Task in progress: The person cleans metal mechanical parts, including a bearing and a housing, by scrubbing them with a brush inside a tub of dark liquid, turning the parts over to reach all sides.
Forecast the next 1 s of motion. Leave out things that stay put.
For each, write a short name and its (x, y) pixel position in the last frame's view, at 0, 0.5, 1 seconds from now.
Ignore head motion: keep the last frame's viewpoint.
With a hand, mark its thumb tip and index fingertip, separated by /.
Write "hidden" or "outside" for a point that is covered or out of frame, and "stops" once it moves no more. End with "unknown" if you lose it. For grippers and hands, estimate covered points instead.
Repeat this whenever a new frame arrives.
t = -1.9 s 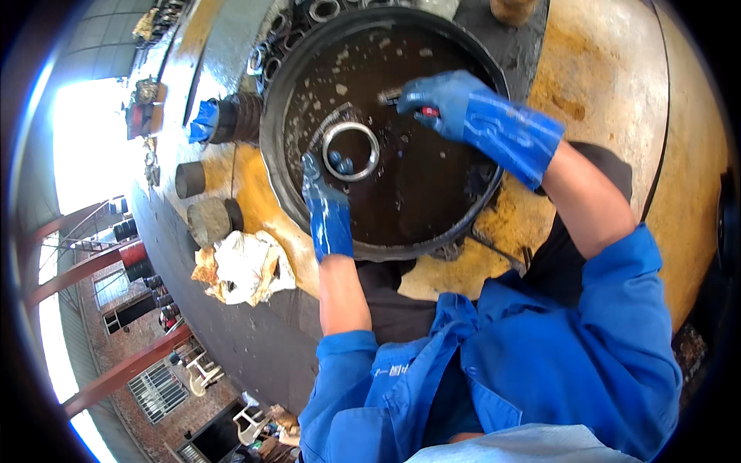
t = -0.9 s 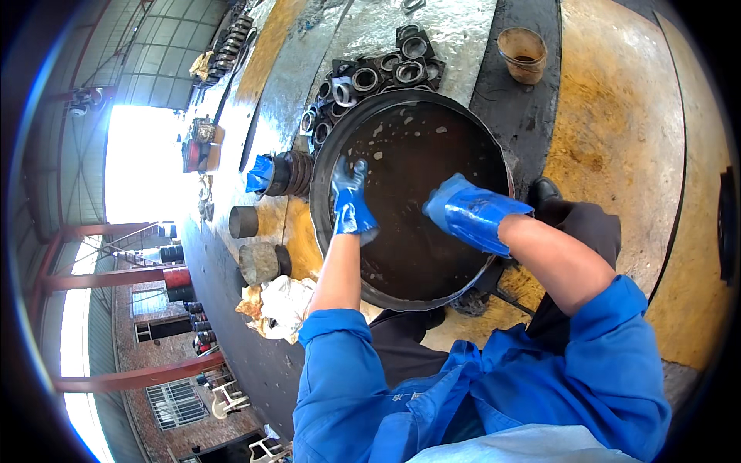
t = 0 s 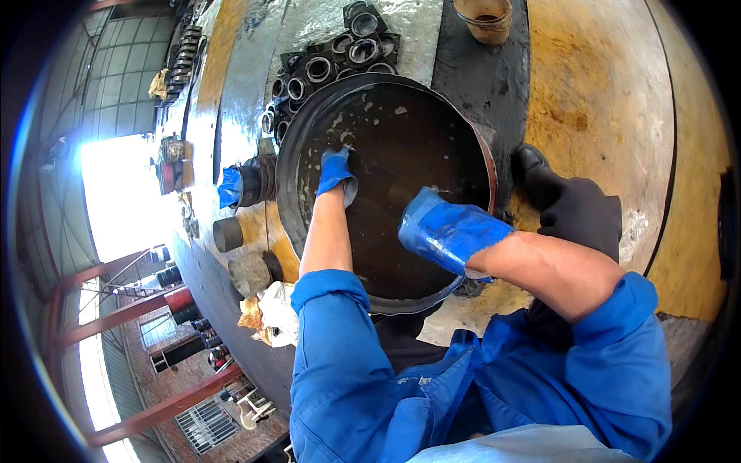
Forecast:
left hand: (350, 143)/(340, 148) (355, 138)/(345, 145) (345, 141)/(345, 134)

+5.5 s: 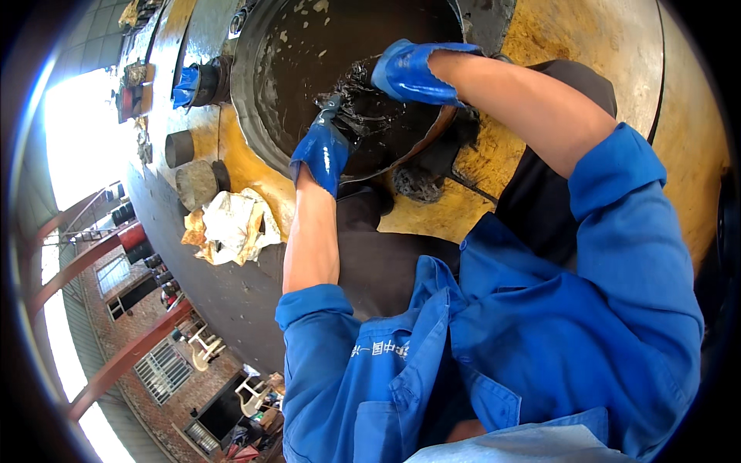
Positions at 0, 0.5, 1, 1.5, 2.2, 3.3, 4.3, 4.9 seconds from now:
red-handled brush: (364, 72) (337, 76) (368, 87) (366, 96) (347, 163) stops
dark oily metal housing: (354, 113) (370, 102) (384, 104) (389, 108) (386, 108) stops
left hand: (323, 138)/(319, 124) (349, 102)/(361, 115) (382, 99)/(386, 103) (393, 105)/(397, 107) (390, 112)/(395, 113) (409, 125)/(394, 115) (402, 134)/(375, 113) (397, 123)/(372, 106)
right hand: (402, 89)/(390, 81) (382, 69)/(369, 60) (408, 73)/(395, 65) (414, 86)/(400, 70) (368, 86)/(378, 68) (354, 88)/(377, 93) (357, 84)/(379, 87) (355, 86)/(380, 86)

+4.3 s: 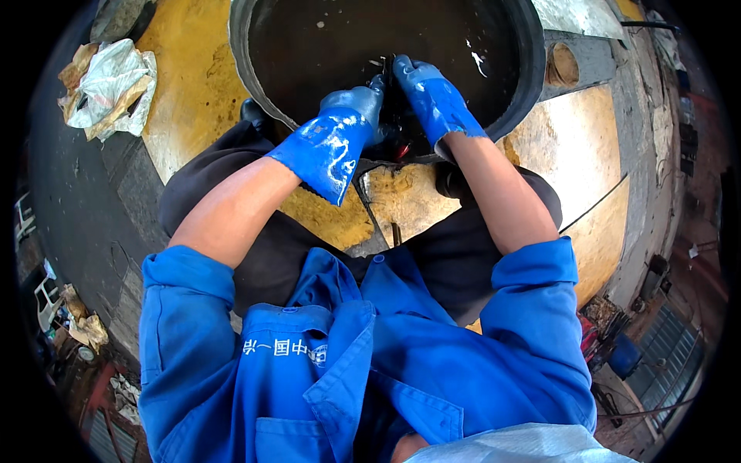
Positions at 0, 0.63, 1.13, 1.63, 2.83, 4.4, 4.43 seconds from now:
dark oily metal housing: (388, 98) (383, 97) (383, 103) (364, 90) (345, 74) (362, 68) (364, 66)
left hand: (384, 131)/(372, 89) (389, 118)/(373, 81) (392, 48)/(393, 63) (342, 50)/(360, 48) (348, 41)/(367, 44) (361, 36)/(381, 53) (363, 35)/(383, 51)
right hand: (397, 57)/(399, 74) (396, 58)/(399, 73) (396, 59)/(393, 68) (379, 67)/(385, 62) (340, 85)/(358, 47) (366, 76)/(373, 45) (370, 72)/(376, 43)

